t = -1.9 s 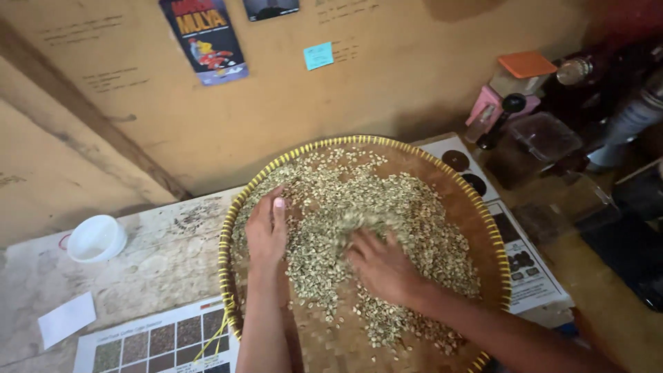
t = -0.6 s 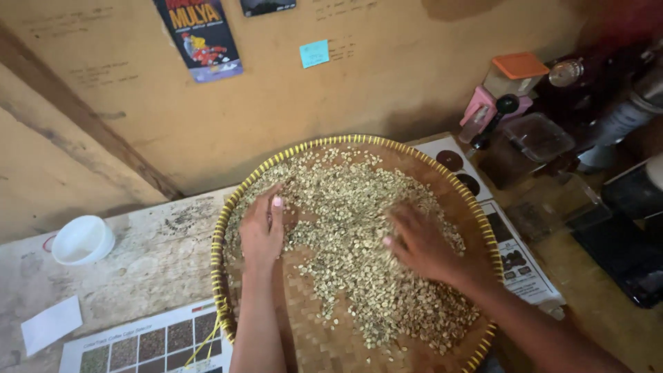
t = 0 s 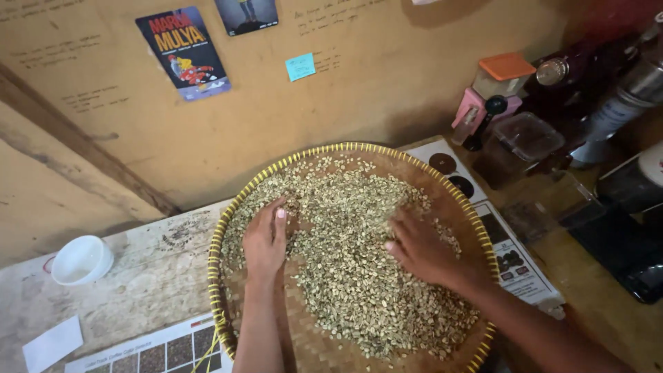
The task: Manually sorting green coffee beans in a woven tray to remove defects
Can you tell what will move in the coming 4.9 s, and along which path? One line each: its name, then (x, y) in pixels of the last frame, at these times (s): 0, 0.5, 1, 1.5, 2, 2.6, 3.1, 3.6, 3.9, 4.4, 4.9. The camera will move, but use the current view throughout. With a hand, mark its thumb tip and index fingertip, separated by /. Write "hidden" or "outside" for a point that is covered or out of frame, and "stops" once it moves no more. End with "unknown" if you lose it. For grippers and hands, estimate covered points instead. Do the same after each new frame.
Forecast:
pile of green coffee beans: (357, 247) (356, 252) (348, 249) (350, 246) (349, 247) (351, 248) (354, 250) (351, 248) (356, 256) (354, 263) (343, 265)
left hand: (280, 213)/(283, 201) (280, 212)/(283, 200) (280, 210)/(282, 198) (277, 211)/(281, 197) (277, 210)/(280, 196) (281, 213)/(283, 200) (286, 215)/(288, 203) (285, 214)/(288, 200) (277, 211)/(280, 197) (256, 208)/(257, 196) (237, 209)/(239, 200)
right hand: (385, 246)/(385, 221) (374, 237)/(368, 235) (356, 254)/(354, 254) (350, 309)/(344, 307) (374, 318)/(373, 324) (405, 296)/(396, 283) (412, 260)/(404, 234) (369, 282)/(357, 253) (378, 207)/(366, 194) (317, 229)/(311, 225) (307, 207)/(299, 189)

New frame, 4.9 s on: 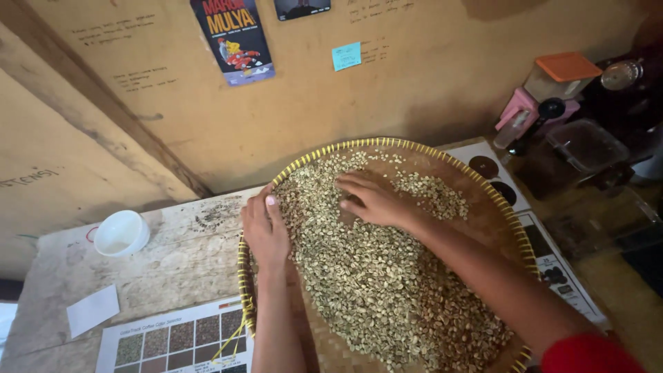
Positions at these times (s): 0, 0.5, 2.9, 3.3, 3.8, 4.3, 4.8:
pile of green coffee beans: (373, 264) (378, 278) (382, 260) stops
left hand: (271, 198)/(272, 189) (315, 209)/(310, 192) (329, 209)/(329, 190) (327, 207)/(327, 190) (322, 205)/(321, 188) stops
right hand: (340, 202)/(332, 182) (363, 255)/(355, 253) outside (408, 312)/(385, 310) (388, 360)/(348, 347) (418, 330)/(415, 336) (409, 334)/(409, 332)

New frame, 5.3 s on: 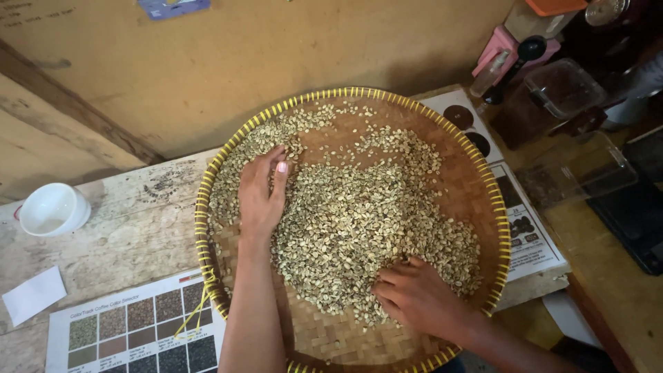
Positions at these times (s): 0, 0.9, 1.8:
pile of green coffee beans: (352, 221) (367, 226) (358, 219)
right hand: (382, 297)/(380, 297) (602, 167)/(592, 157) (374, 274)/(347, 262)

